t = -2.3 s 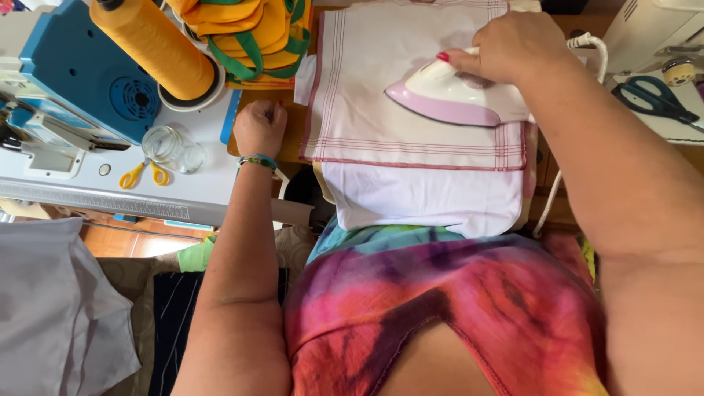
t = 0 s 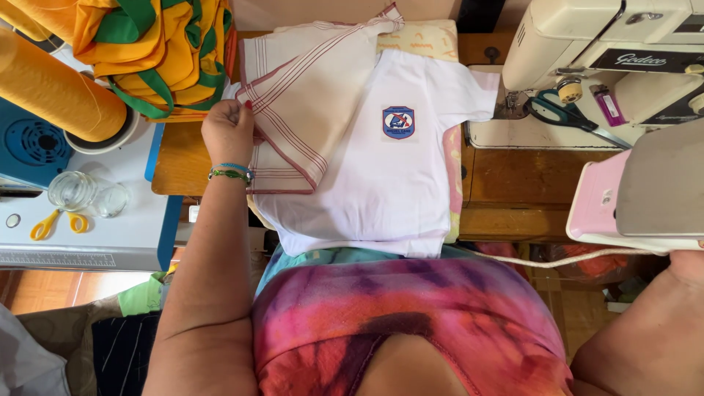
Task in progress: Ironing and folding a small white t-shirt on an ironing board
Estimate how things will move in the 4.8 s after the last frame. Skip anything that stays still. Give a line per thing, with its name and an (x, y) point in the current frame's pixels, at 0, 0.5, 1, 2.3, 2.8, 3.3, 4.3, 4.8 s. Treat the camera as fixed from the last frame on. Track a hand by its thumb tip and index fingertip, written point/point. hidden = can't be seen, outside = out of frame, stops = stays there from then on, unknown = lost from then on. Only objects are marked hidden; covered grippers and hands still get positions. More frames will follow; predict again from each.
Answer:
pink and white iron: hidden hidden (626, 191) (381, 117) (394, 122) (400, 117) (402, 135) (411, 143)
white cloth with red striped border: (308, 105) (305, 105) (335, 105) stops
left hand: (242, 110)/(246, 114) (247, 105)/(250, 107) (436, 160)/(442, 153) (308, 116)/(304, 103) (418, 88)/(415, 55) (416, 79)/(411, 44) (423, 94)/(415, 59) (428, 100)/(415, 64)

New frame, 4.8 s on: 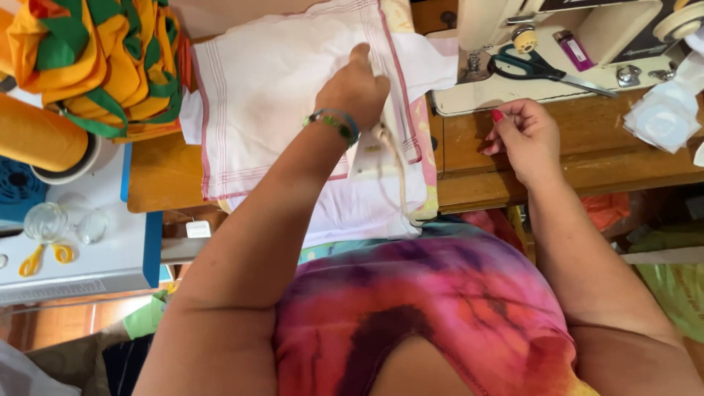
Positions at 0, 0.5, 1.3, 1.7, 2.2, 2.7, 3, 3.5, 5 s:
pink and white iron: (372, 126) (371, 118) (360, 116) (628, 97) (653, 106) (635, 112) stops
white cloth with red striped border: (286, 97) (286, 97) (286, 97) (286, 97) (286, 97) (319, 95) (464, 135) (531, 152) (520, 132)
small white t-shirt with blue badge: (350, 209) (350, 209) (350, 209) (350, 209) (350, 209) (350, 209) (350, 209) (350, 209) (318, 151)
left hand: (376, 79)/(361, 46) (383, 41)/(350, 25) (239, 185)/(225, 166) (239, 210)/(236, 170) (216, 205)/(230, 183) (259, 138)/(274, 129) (370, 299)/(398, 288) (240, 262)/(246, 245) (239, 198)/(250, 199)
right hand: (497, 118)/(497, 115) (485, 105)/(485, 105) (398, 130)/(393, 73) (616, 159)/(658, 142) (610, 152)/(647, 144) (483, 210)/(479, 184) (456, 195)/(454, 179) (460, 173)/(457, 138) (415, 182)/(410, 168)

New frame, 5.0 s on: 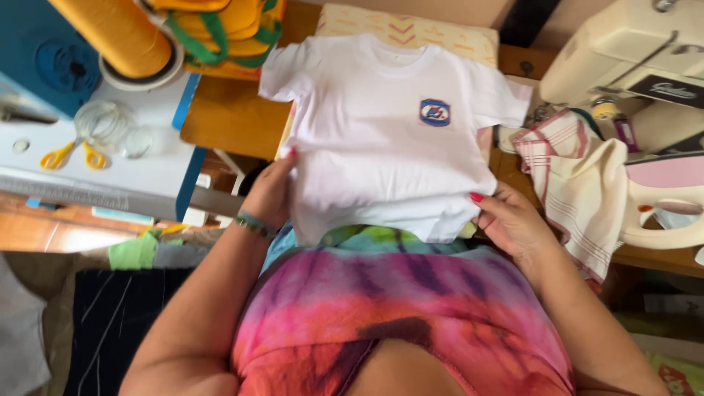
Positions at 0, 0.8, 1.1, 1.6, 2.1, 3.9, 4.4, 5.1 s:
small white t-shirt with blue badge: (387, 137) (386, 161) (274, 213) (27, 328) (162, 297) stops
left hand: (299, 156)/(305, 161) (258, 127)/(272, 134) unknown
right hand: (468, 194)/(465, 181) (513, 150)/(523, 131) unknown

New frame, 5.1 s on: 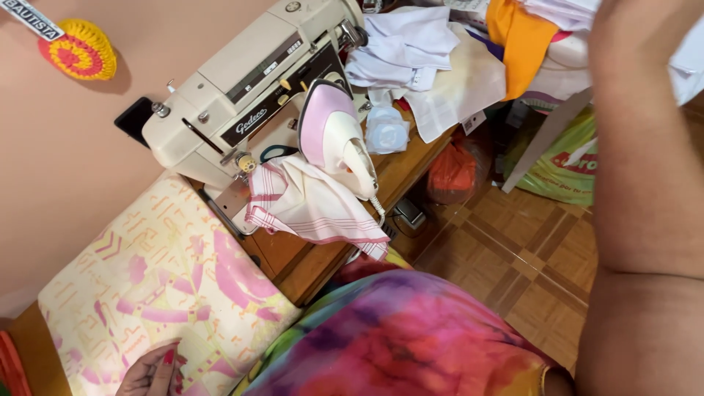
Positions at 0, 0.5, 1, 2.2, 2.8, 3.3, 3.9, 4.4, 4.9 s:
folded plain white t-shirt: hidden hidden hidden hidden hidden (229, 209) (97, 347) (139, 329) (184, 321)
clear plastic bag: hidden hidden hidden hidden hidden (229, 209) (97, 347) (141, 330) (190, 323)
left hand: (169, 356)/(172, 343) (165, 354)/(170, 343) (175, 359)/(177, 349) (169, 353)/(175, 339) (185, 349)/(186, 334) outside/(109, 374) outside/(224, 381) (176, 382)/(143, 357) (146, 331)/(144, 309)
right hand: (576, 33)/(570, 12) (508, 4)/outside (426, 33)/outside (647, 14)/(695, 45) unknown

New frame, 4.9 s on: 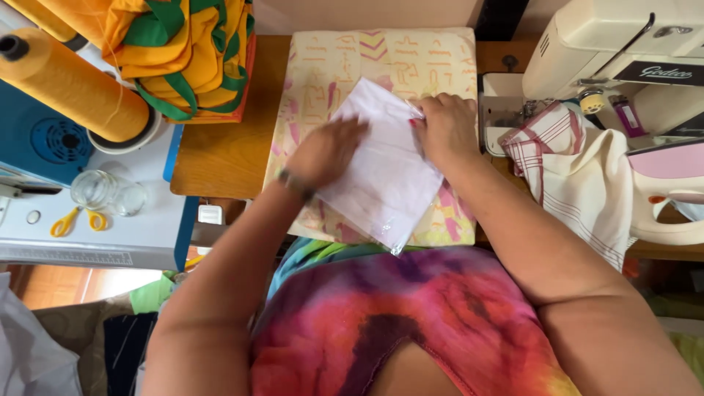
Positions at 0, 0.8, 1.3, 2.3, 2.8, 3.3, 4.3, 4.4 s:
folded plain white t-shirt: (374, 165) (373, 166) (373, 158) (353, 168) (375, 189) (382, 181) (381, 139) (380, 138)
clear plastic bag: (376, 171) (373, 172) (376, 166) (364, 179) (385, 195) (391, 185) (387, 138) (386, 138)
left hand: (357, 146)/(372, 130) (366, 94)/(364, 84) (350, 87)/(349, 93) (347, 111)/(348, 115) (322, 92)/(330, 91) (350, 158)/(369, 133) (380, 167)/(386, 130) (379, 167)/(387, 130)
right hand: (414, 125)/(419, 112) (381, 100)/(379, 96) (366, 101)/(367, 97) (350, 145)/(356, 145) (374, 162)/(362, 145) (419, 172)/(414, 171) (379, 169)/(380, 176) (379, 174)/(382, 183)

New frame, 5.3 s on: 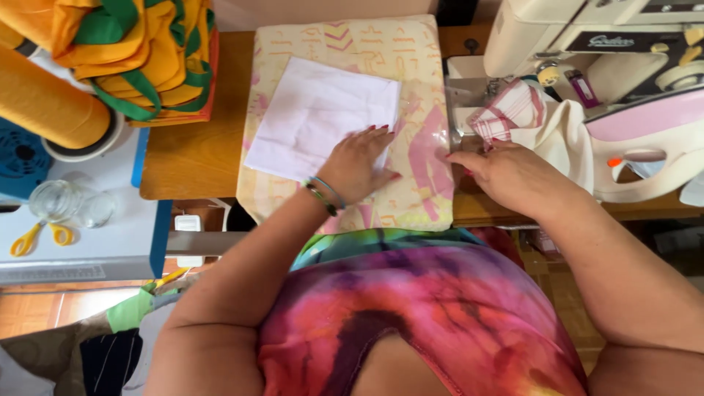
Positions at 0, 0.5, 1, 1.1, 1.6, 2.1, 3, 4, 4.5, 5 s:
folded plain white t-shirt: (324, 121) (327, 125) (328, 122) (330, 123) (341, 123) (431, 103) (332, 163) (339, 145) (347, 148) (348, 152)
clear plastic bag: (374, 132) (383, 136) (384, 136) (387, 138) (364, 144) (321, 170) (232, 338) hidden hidden hidden
left hand: (391, 177)/(390, 133) (399, 179)/(406, 160) (392, 173)/(407, 153) (394, 181)/(410, 155) (304, 158)/(296, 123) (272, 176)/(282, 155) outside/(223, 364) (292, 131)/(277, 100) (296, 127)/(286, 95) (296, 104)/(298, 87)
right hand: (473, 172)/(458, 161) (465, 179)/(447, 170) (405, 160)/(400, 149) (395, 160)/(392, 149) (360, 152)/(329, 144) (449, 42)/(423, 17) (338, 373)/(304, 290) outside unknown

